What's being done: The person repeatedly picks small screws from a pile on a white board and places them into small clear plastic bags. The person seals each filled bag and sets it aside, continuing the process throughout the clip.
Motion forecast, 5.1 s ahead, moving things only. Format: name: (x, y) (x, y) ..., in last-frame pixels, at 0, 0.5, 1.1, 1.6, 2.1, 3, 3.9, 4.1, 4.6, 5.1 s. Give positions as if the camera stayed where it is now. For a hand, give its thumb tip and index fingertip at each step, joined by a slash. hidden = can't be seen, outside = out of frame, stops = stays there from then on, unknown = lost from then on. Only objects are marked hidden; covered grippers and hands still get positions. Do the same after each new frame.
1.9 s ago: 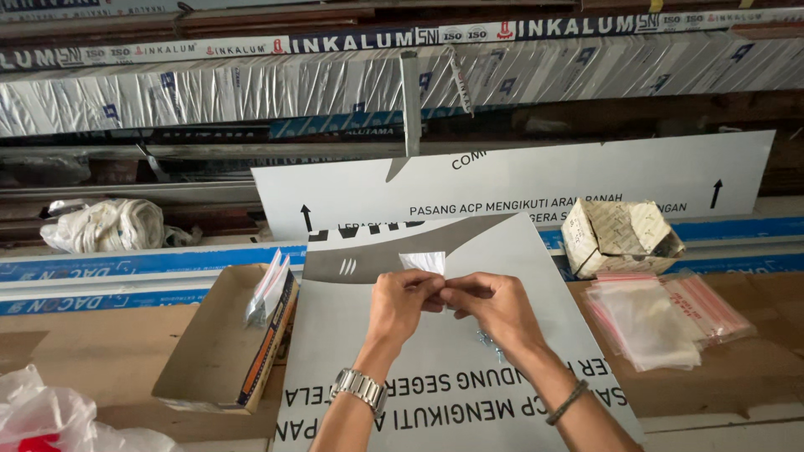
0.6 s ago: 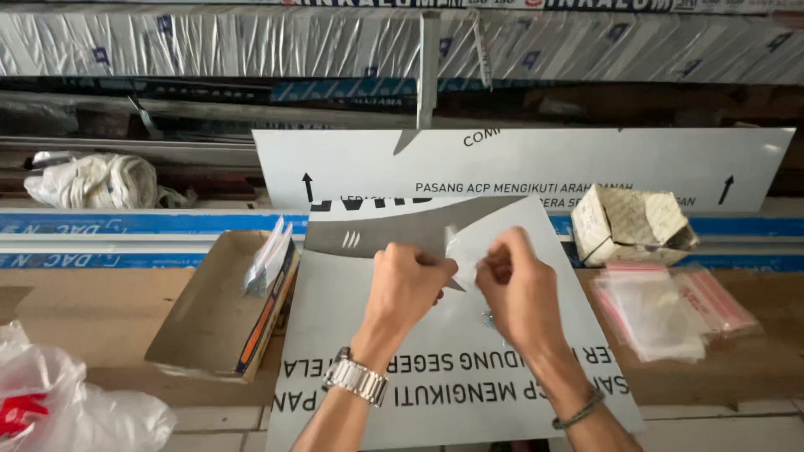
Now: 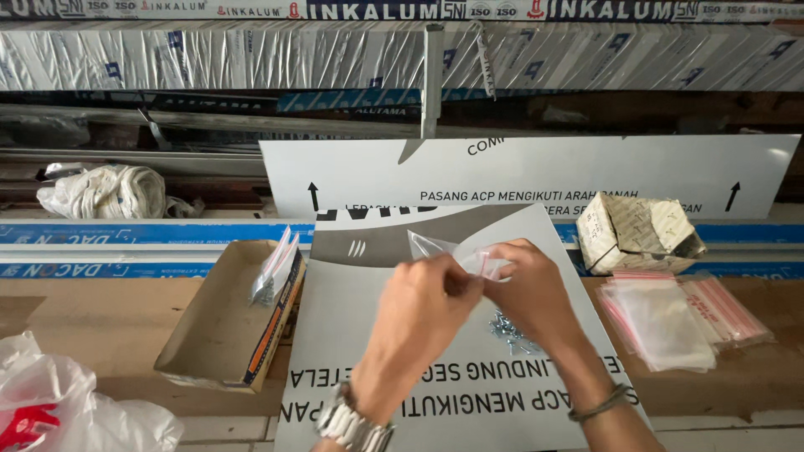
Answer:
small clear zip bag with red strip: (459, 256) (469, 277) (435, 263) (427, 269) (412, 270) (405, 280) (400, 281) stops
left hand: (470, 282)/(462, 298) (477, 305)/(473, 255) (435, 289)/(431, 246) (427, 294)/(422, 253) (411, 294)/(405, 254) (412, 303)/(398, 269) (414, 301)/(401, 271) (416, 302)/(401, 262) (411, 303)/(396, 260) (412, 308)/(399, 270)
right hand: (482, 282)/(473, 258) (469, 282)/(463, 283) (534, 309)/(530, 290) (522, 309)/(520, 303) (550, 285)/(550, 282) (416, 263)/(415, 256) (538, 286)/(535, 279) (527, 301)/(531, 299) (522, 308)/(527, 305) (529, 316)/(529, 304)

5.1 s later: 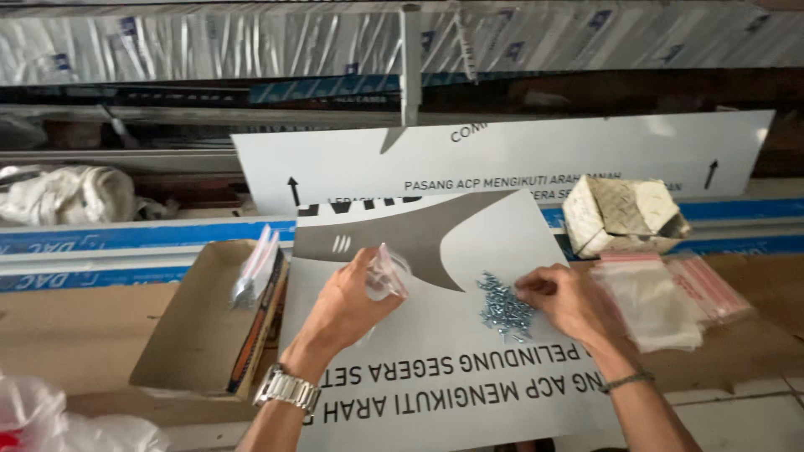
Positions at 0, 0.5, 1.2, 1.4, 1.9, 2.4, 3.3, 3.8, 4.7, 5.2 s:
left hand: (400, 301)/(385, 262) (399, 305)/(381, 265) (387, 301)/(368, 262) (386, 300)/(367, 263) (396, 305)/(378, 264) stops
right hand: (518, 301)/(518, 289) (509, 269)/(510, 260) (393, 256)/(390, 245) (458, 247)/(455, 238) (529, 298)/(526, 287) (525, 301)/(530, 295) (526, 281)/(529, 280) (398, 270)/(395, 263) (523, 310)/(524, 301) (527, 305)/(529, 299)

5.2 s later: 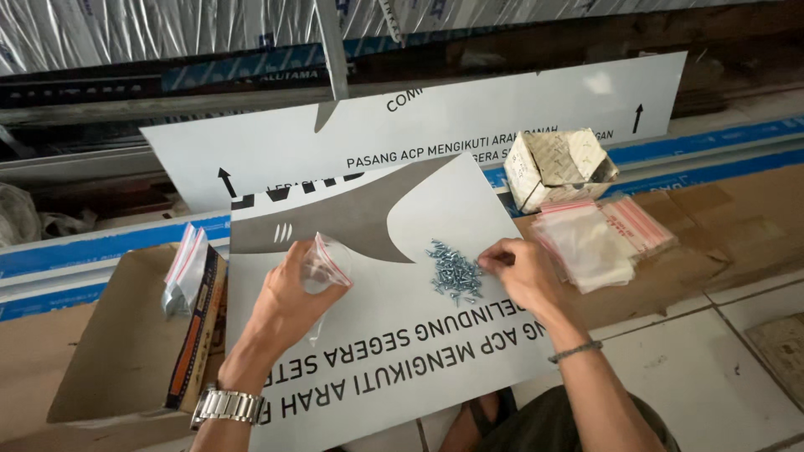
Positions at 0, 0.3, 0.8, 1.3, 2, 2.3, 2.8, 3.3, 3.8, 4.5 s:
right hand: (479, 266)/(480, 260) (464, 232)/(462, 224) (336, 243)/(328, 234) (492, 252)/(491, 248) (468, 248)/(467, 243) (351, 237)/(348, 237) (409, 239)/(405, 234) (475, 269)/(473, 261) (473, 268)/(476, 270) (473, 244)/(476, 240)

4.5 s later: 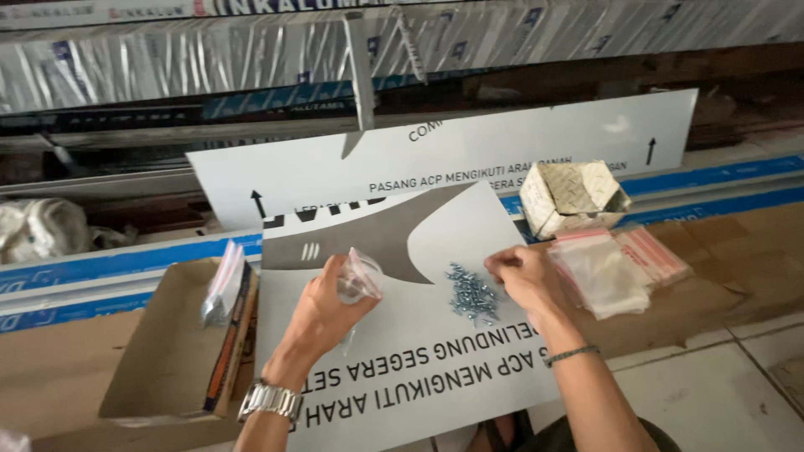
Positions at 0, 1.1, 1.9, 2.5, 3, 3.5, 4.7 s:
right hand: (487, 266)/(491, 262) (479, 259)/(482, 259) (485, 286)/(487, 279) (413, 254)/(410, 245) (378, 263)/(376, 257) (491, 267)/(493, 265) (496, 291)/(498, 289)

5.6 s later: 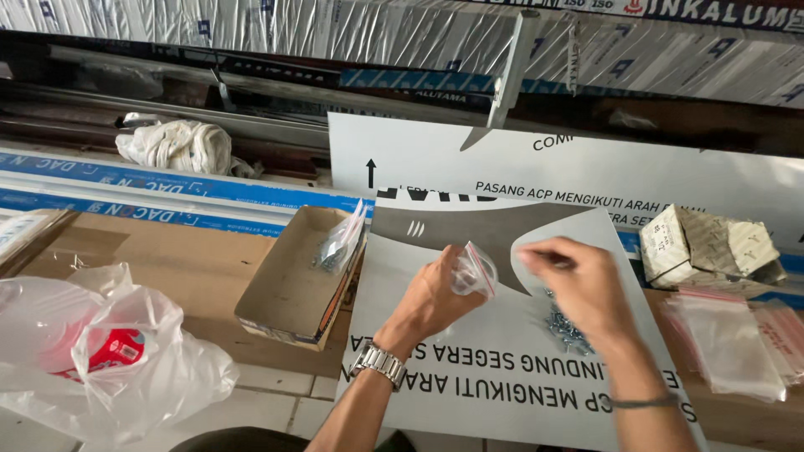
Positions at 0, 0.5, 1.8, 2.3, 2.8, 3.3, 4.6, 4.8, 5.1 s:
left hand: (485, 301)/(469, 259) (499, 306)/(484, 266) (492, 302)/(475, 262) (490, 299)/(473, 259) (492, 310)/(478, 265) (487, 300)/(472, 270) (490, 304)/(470, 264) stops
right hand: (523, 257)/(520, 250) (586, 315)/(584, 309) (535, 267)/(534, 257) (515, 266)/(512, 252) (583, 317)/(580, 308) (577, 305)/(573, 307) (591, 295)/(590, 282) (614, 336)/(605, 328) (598, 341)/(600, 335)

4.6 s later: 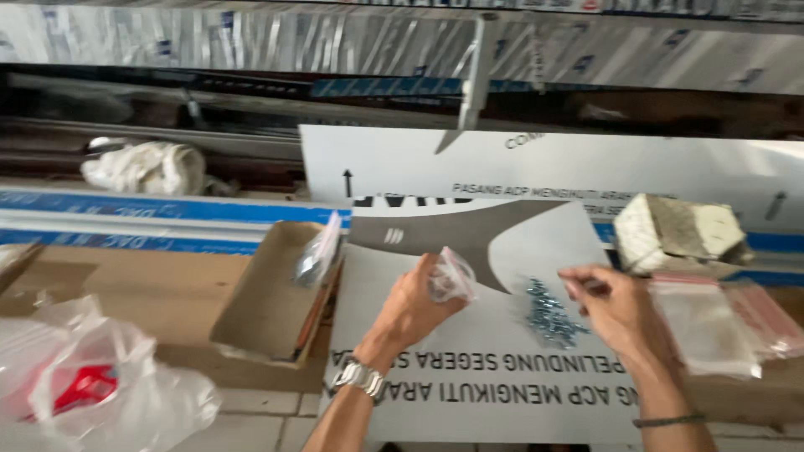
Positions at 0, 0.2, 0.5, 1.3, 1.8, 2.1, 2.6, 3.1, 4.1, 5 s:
small clear zip bag with red strip: (450, 277) (455, 279) (455, 280) (450, 278) (453, 279) (454, 277) (462, 285) (465, 287) (456, 284) (458, 283)
right hand: (567, 288)/(565, 275) (594, 327)/(585, 320) (579, 332)/(580, 326) (571, 295)/(567, 299) (472, 270)/(467, 267) (533, 267)/(527, 258) (587, 320)/(586, 317) (514, 278)/(509, 274) (568, 334)/(569, 322) (489, 277)/(487, 268)

